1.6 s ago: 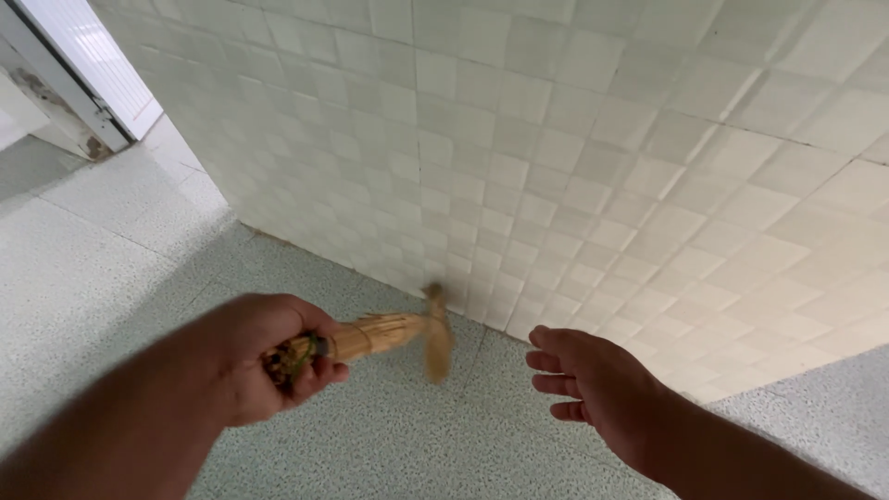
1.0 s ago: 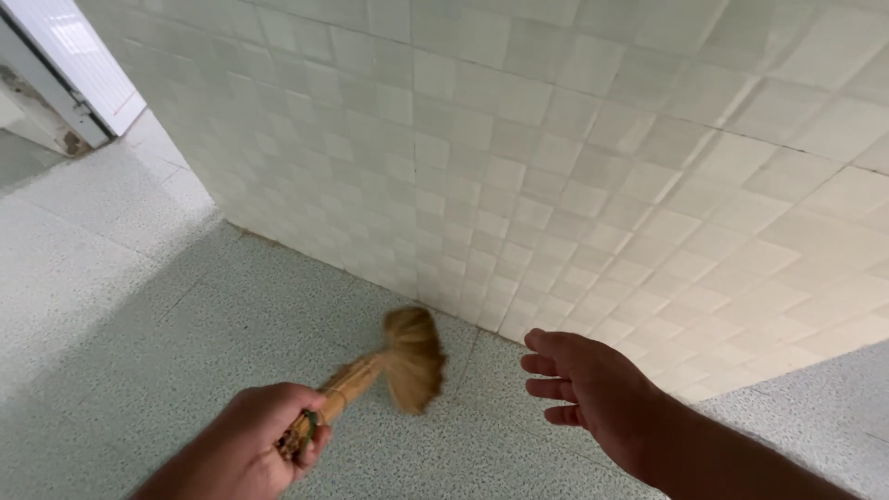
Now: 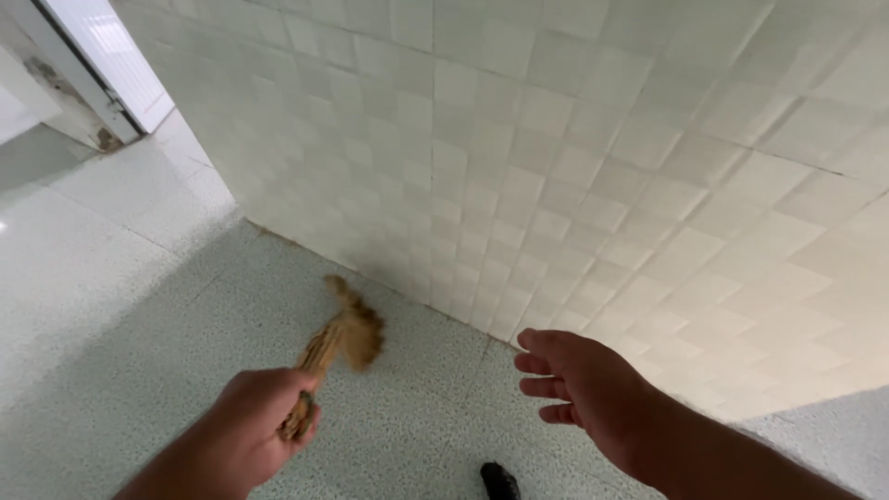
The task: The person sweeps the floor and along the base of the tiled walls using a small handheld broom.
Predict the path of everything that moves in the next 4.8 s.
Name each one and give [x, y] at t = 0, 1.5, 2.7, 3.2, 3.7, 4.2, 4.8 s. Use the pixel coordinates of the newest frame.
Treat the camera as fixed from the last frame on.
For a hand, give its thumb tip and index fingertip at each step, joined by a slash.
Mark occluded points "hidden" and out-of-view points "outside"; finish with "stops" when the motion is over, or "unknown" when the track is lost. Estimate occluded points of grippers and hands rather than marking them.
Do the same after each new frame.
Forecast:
small straw broom: [328, 344] [317, 318] outside outside outside outside outside
left hand: [320, 377]/[312, 389] [301, 332]/[311, 344] outside outside outside outside outside
right hand: [530, 330]/[523, 347] [458, 278]/[459, 304] [226, 364]/[263, 386] [176, 430]/[231, 433] outside outside outside

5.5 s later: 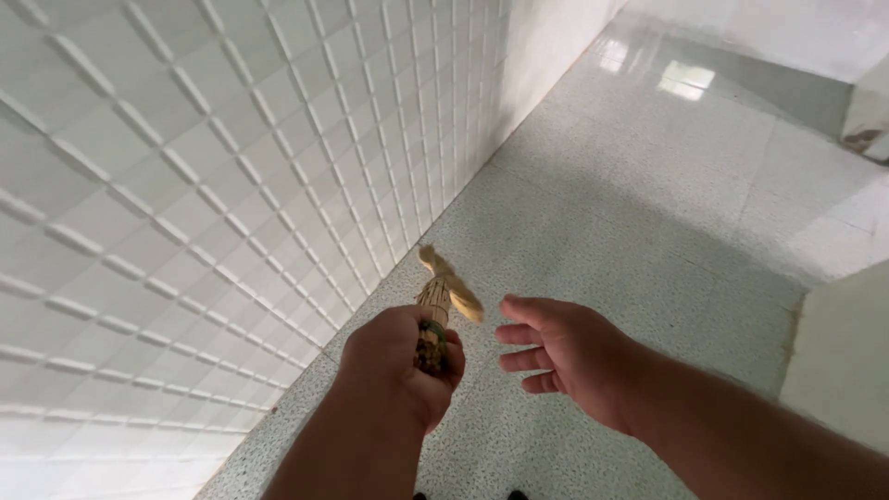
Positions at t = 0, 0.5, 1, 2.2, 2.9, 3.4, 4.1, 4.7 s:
small straw broom: [435, 299] [365, 330] [409, 302] [395, 306] [412, 291] [402, 288] [444, 257] [482, 266]
left hand: [420, 314]/[426, 320] [402, 341]/[394, 354] [396, 315]/[400, 319] [377, 279]/[376, 285] [406, 298]/[415, 308] [437, 300]/[433, 311] [462, 277]/[465, 282] [473, 284]/[476, 293]
right hand: [508, 295]/[510, 316] [485, 300]/[494, 319] [486, 292]/[492, 314] [448, 264]/[459, 290] [477, 262]/[482, 290] [508, 259]/[508, 286] [525, 253]/[524, 282] [528, 251]/[525, 277]

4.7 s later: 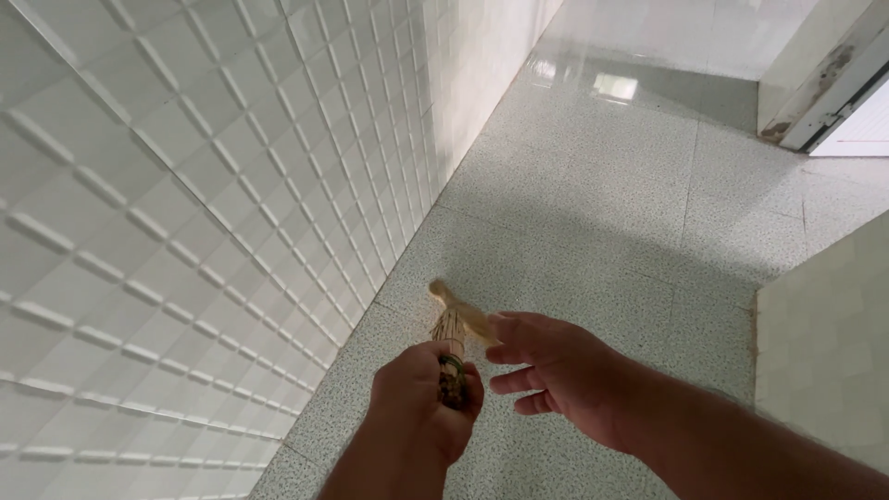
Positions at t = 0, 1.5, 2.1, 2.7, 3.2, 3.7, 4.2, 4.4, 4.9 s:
small straw broom: [450, 326] [463, 316] [625, 360] [647, 397] [794, 477] outside outside outside outside
left hand: [444, 349]/[448, 355] [451, 291]/[454, 300] [623, 400]/[616, 417] [635, 444]/[625, 451] outside outside outside outside outside
right hand: [494, 311]/[496, 331] [554, 312]/[560, 340] [649, 393]/[608, 413] [761, 479]/[723, 498] outside outside outside outside outside

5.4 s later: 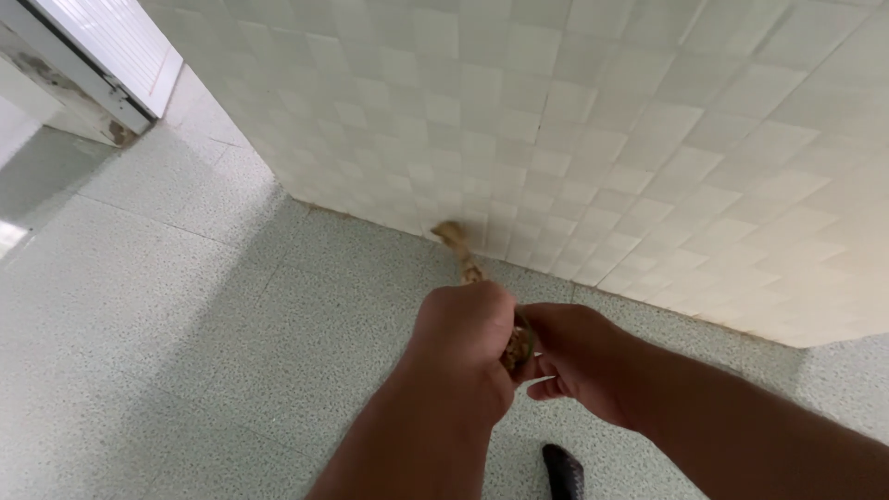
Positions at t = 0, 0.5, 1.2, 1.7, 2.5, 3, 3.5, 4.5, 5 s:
small straw broom: [472, 274] [458, 308] [486, 300] [391, 287] [383, 311] [356, 267] [341, 306] [263, 354] [144, 390]
left hand: [497, 306]/[504, 318] [440, 328]/[451, 336] [466, 321]/[485, 333] [433, 321]/[428, 326] [386, 344]/[386, 362] [381, 297]/[379, 314] [354, 333]/[361, 346] [267, 382]/[285, 383] [176, 403]/[209, 407]
right hand: [507, 312]/[501, 345] [454, 322]/[446, 356] [484, 316]/[472, 353] [481, 303]/[477, 326] [452, 266]/[461, 288] [412, 264]/[420, 292] [376, 275]/[393, 296] [257, 345]/[289, 361] [204, 388]/[241, 410]

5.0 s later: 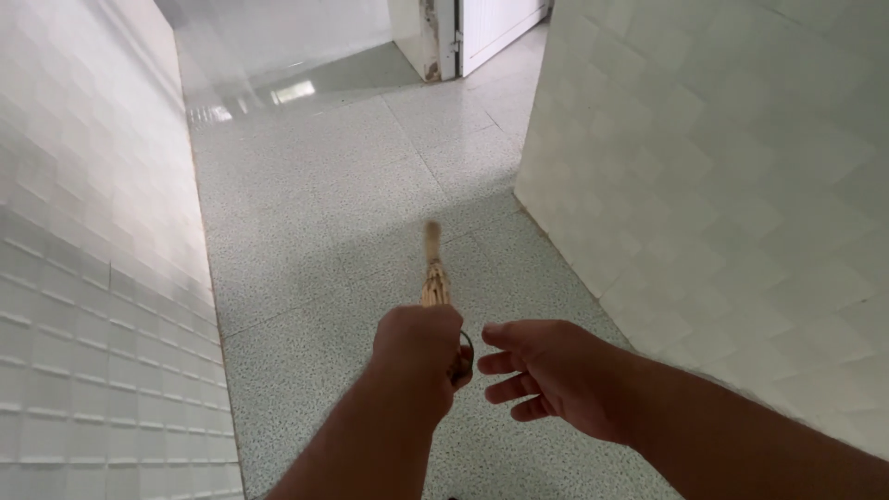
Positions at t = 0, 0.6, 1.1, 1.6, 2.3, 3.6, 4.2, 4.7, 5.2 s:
small straw broom: [436, 287] [422, 319] [328, 306] [256, 405] [308, 455] [338, 435] [336, 348] [375, 368] [352, 335]
left hand: [450, 314]/[455, 332] [414, 338]/[426, 344] [347, 328]/[366, 323] [295, 396]/[314, 398] [304, 426]/[328, 427] [383, 377]/[406, 372] [313, 359]/[335, 355] [319, 363]/[348, 389] [323, 357]/[343, 381]
right hand: [487, 324]/[478, 355] [450, 317]/[451, 345] [347, 314]/[357, 360] [278, 391]/[295, 430] [344, 429]/[361, 461] [387, 363]/[399, 374] [360, 331]/[377, 347] [379, 328]/[400, 353] [377, 319]/[395, 333]

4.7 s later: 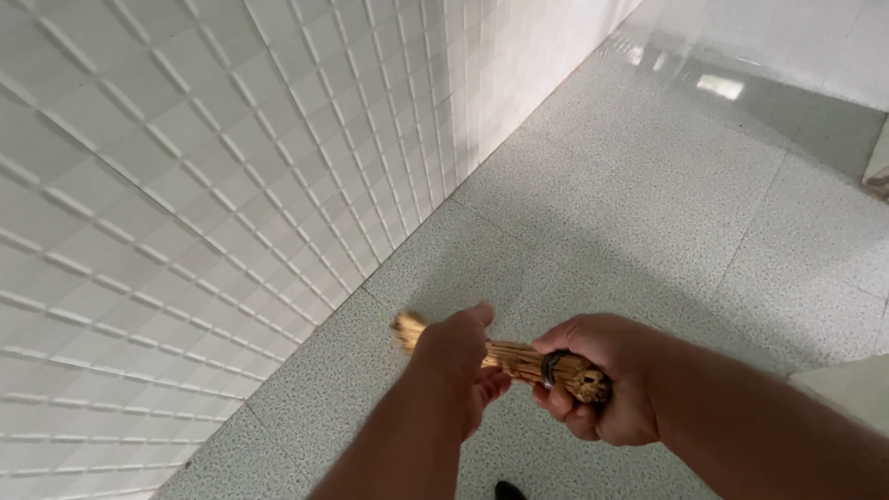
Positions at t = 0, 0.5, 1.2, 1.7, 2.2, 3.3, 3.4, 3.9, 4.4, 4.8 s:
small straw broom: [506, 358] [523, 315] [439, 336] [454, 275] [399, 307] [432, 272] [441, 272] [469, 221] [446, 262] [476, 244]
left hand: [481, 307]/[475, 340] [487, 309]/[479, 332] [422, 300]/[438, 327] [402, 261]/[408, 284] [381, 269]/[392, 295] [413, 246]/[426, 270] [424, 247]/[438, 270] [432, 242]/[438, 263] [426, 239]/[440, 269] [443, 225]/[439, 246]
right hand: [544, 341]/[534, 375] [552, 331]/[550, 356] [463, 323]/[451, 350] [470, 292]/[467, 316] [430, 288]/[420, 322] [466, 252]/[454, 284] [474, 256]/[464, 285] [496, 227]/[490, 254] [472, 243]/[466, 274] [507, 238]/[495, 262]

